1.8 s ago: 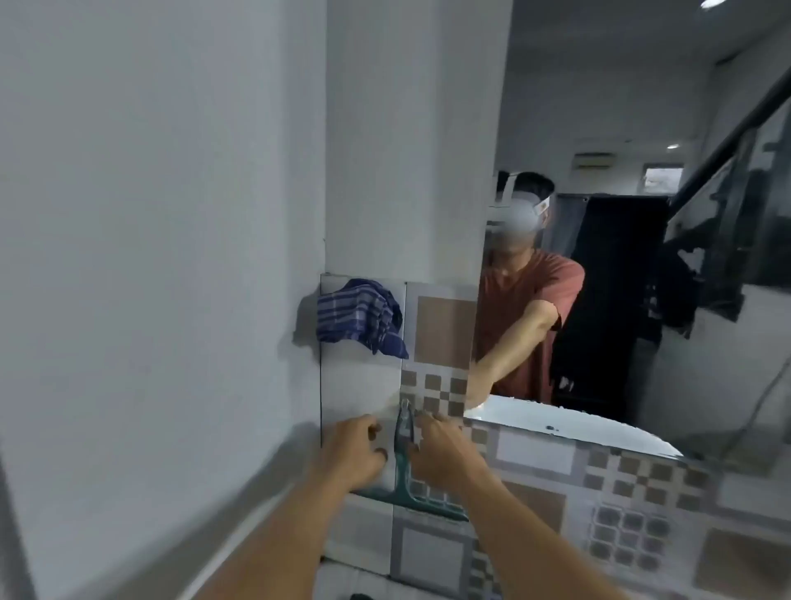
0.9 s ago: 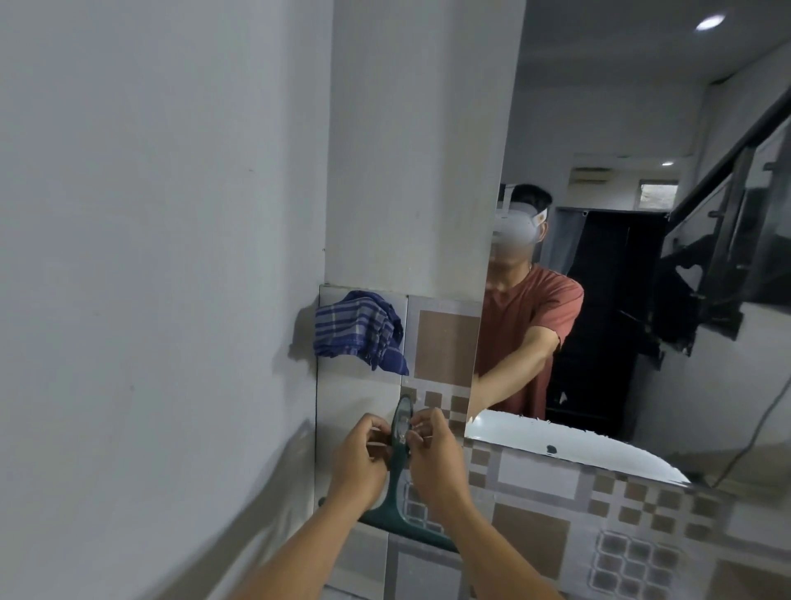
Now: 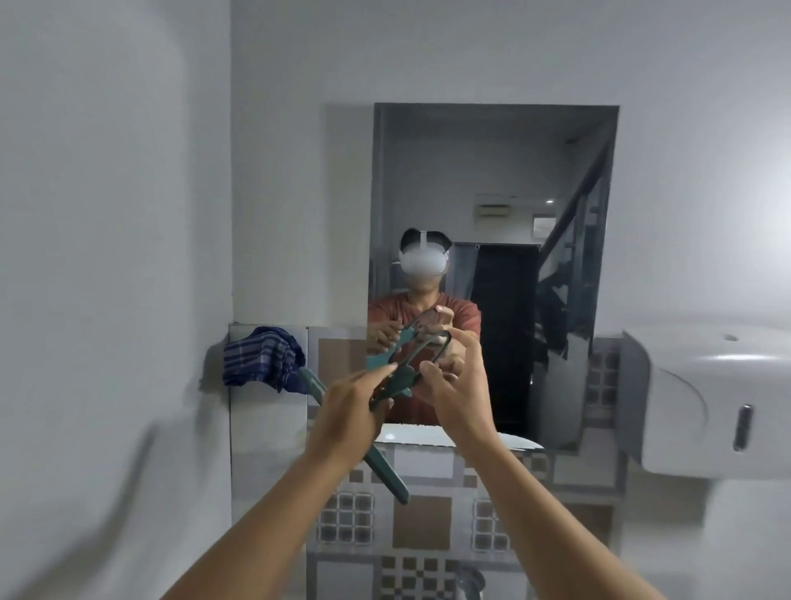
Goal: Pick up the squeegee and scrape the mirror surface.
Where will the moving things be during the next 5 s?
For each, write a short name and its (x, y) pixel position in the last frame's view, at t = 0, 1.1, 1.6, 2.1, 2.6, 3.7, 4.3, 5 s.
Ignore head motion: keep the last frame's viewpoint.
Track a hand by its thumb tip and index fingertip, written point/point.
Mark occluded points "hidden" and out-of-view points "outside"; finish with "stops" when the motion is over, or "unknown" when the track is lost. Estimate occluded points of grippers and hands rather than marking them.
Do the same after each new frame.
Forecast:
teal squeegee: (371, 408) (424, 239) (411, 199) (408, 177) (424, 174) (530, 170) (567, 192) (553, 242)
left hand: (383, 399)/(392, 357) (434, 350)/(439, 340) (432, 319)/(425, 268) (428, 322)/(422, 271) (430, 321)/(424, 270) (429, 330)/(421, 275) (427, 334)/(419, 278) (399, 377)/(408, 326)
right hand: (424, 364)/(444, 329) (465, 261)/(460, 227) (444, 213)/(439, 187) (441, 178)/(429, 161) (460, 171)/(444, 160) (571, 190)/(564, 170) (599, 221)/(588, 211) (545, 274)/(545, 271)

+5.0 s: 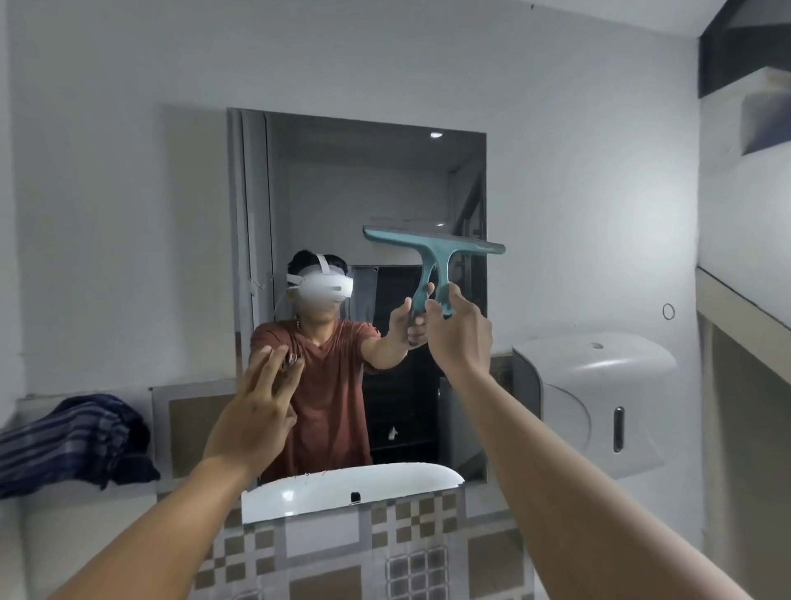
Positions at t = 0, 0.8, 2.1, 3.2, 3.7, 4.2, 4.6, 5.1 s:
teal squeegee: (442, 264) (347, 287) (348, 314) (402, 307) (422, 306) (432, 342) (429, 356) (428, 358)
left hand: (286, 432)/(293, 368) (284, 441)/(286, 384) (285, 436)/(281, 374) (290, 368)/(288, 332) (276, 354)/(281, 307) (276, 353)/(281, 308) (276, 335)/(283, 287) (275, 328)/(282, 283)
right hand: (437, 298)/(437, 295) (322, 314)/(327, 316) (382, 343)/(375, 307) (441, 330)/(432, 296) (450, 335)/(449, 307) (440, 380)/(444, 359) (423, 396)/(433, 378) (419, 398)/(444, 359)

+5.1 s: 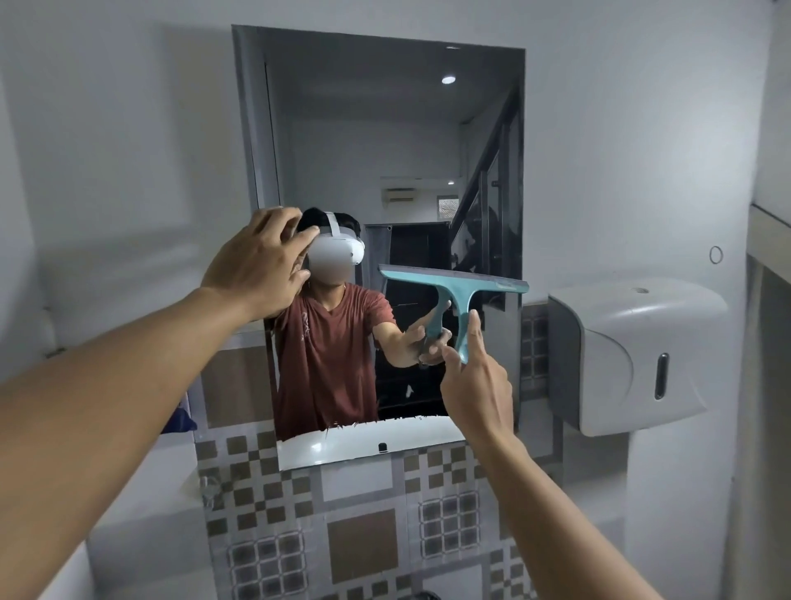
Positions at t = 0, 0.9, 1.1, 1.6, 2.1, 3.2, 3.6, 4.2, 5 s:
teal squeegee: (462, 306) (367, 361) (367, 362) (353, 381) (399, 368) (490, 358) (491, 389) (482, 418) (424, 457)
left hand: (300, 278)/(305, 229) (290, 269)/(298, 227) (292, 267)/(300, 225) (306, 286)/(298, 248) (309, 312)/(309, 259) (323, 331)/(329, 278) (320, 335)/(323, 284) (319, 349)/(326, 296) (313, 338)/(316, 292)
right hand: (453, 348)/(479, 307) (340, 407)/(381, 363) (339, 412)/(375, 366) (372, 426)/(368, 376) (443, 397)/(423, 359) (510, 398)/(510, 356) (499, 430)/(507, 390) (477, 461)/(489, 426) (391, 484)/(424, 461)

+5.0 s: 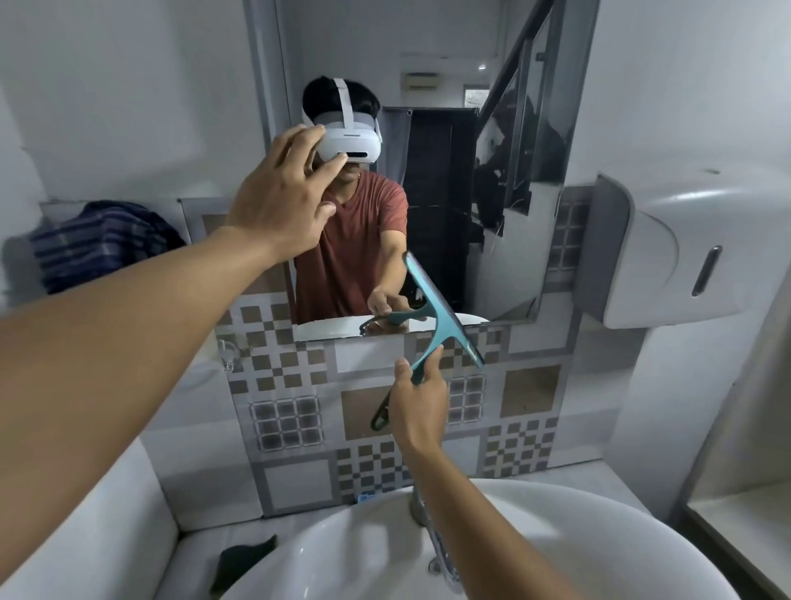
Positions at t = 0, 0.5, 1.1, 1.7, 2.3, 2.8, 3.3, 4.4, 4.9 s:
teal squeegee: (439, 336) (396, 344) (348, 359) (359, 390) (394, 385) (374, 379) (309, 423) (192, 449) (204, 421)
left hand: (326, 205)/(329, 150) (324, 204)/(331, 151) (324, 204)/(331, 152) (319, 230)/(331, 178) (360, 341)/(384, 321) (379, 371)/(399, 366) (356, 371)/(365, 351) (207, 383)/(204, 357) (212, 374)/(208, 335)
right hand: (405, 358)/(438, 342) (362, 379)/(394, 350) (341, 404)/(366, 357) (365, 436)/(368, 392) (410, 419)/(416, 392) (443, 392)/(434, 357) (400, 306)/(405, 277) (228, 361)/(218, 331) (229, 363)/(219, 324)

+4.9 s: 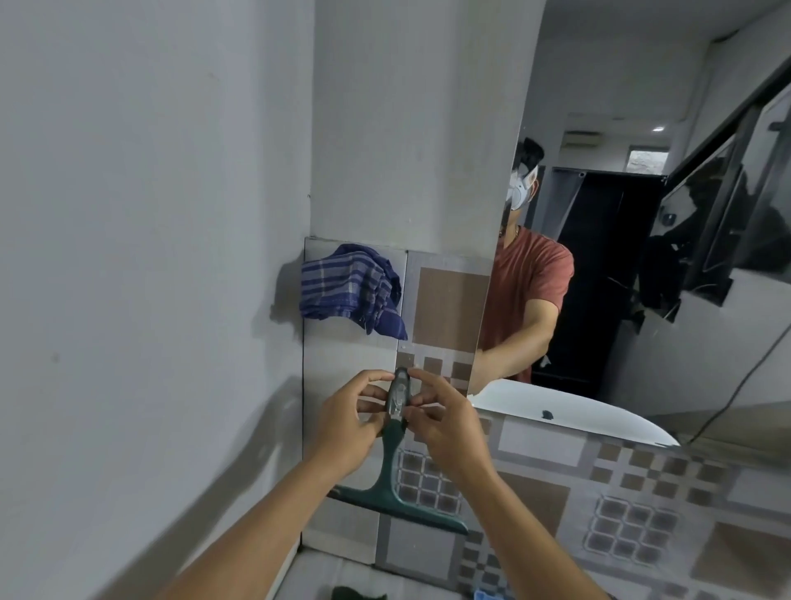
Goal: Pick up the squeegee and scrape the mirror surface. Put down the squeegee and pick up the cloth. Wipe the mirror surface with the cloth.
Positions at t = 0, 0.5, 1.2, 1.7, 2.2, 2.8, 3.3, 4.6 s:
blue plaid cloth: (353, 288) (353, 288) (353, 288) (366, 288) (364, 290) (370, 297) (508, 274) (746, 84)
left hand: (388, 416)/(395, 378) (382, 433)/(394, 395) (375, 380)/(375, 374) (345, 251)/(355, 238) (346, 255)/(354, 233) (355, 238)/(378, 240) (510, 214)/(512, 205) outside/(773, 45)
right hand: (408, 411)/(407, 370) (411, 426)/(403, 390) (418, 375)/(409, 355) (383, 258)/(382, 242) (389, 268)/(382, 276) (417, 269)/(404, 253) (575, 222)/(578, 193) (718, 121)/outside

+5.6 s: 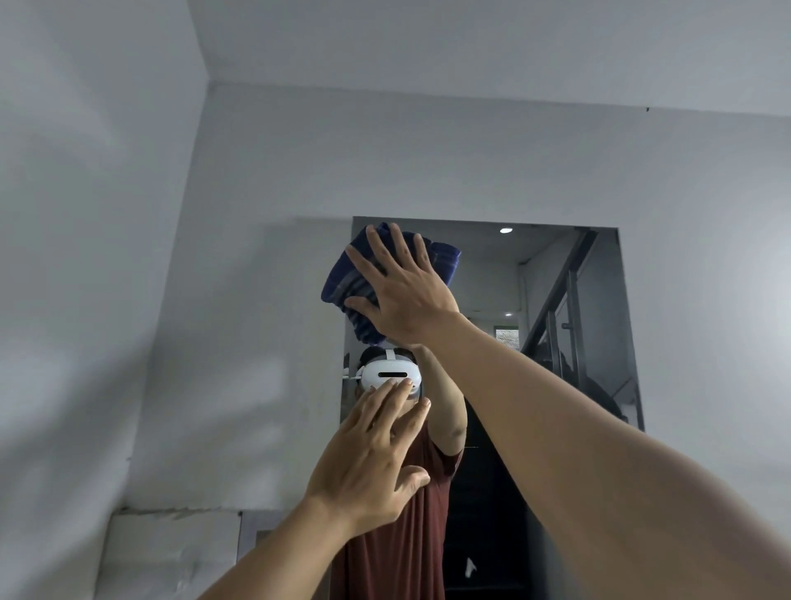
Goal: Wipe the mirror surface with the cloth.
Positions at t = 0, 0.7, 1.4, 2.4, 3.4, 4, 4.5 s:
blue plaid cloth: (389, 278) (460, 262) (570, 268) (535, 360) (407, 408) (508, 402) (592, 390)
left hand: (427, 473)/(419, 400) (425, 454)/(417, 393) (420, 447)/(411, 382) (420, 549)/(417, 464) (396, 599)/(398, 518) (394, 589)/(400, 516) (405, 572)/(401, 516)
right hand: (349, 296)/(355, 245) (430, 263)/(435, 232) (544, 254)/(556, 222) (501, 350)/(531, 317) (382, 440)/(361, 397) (483, 429)/(469, 374) (566, 386)/(567, 348)

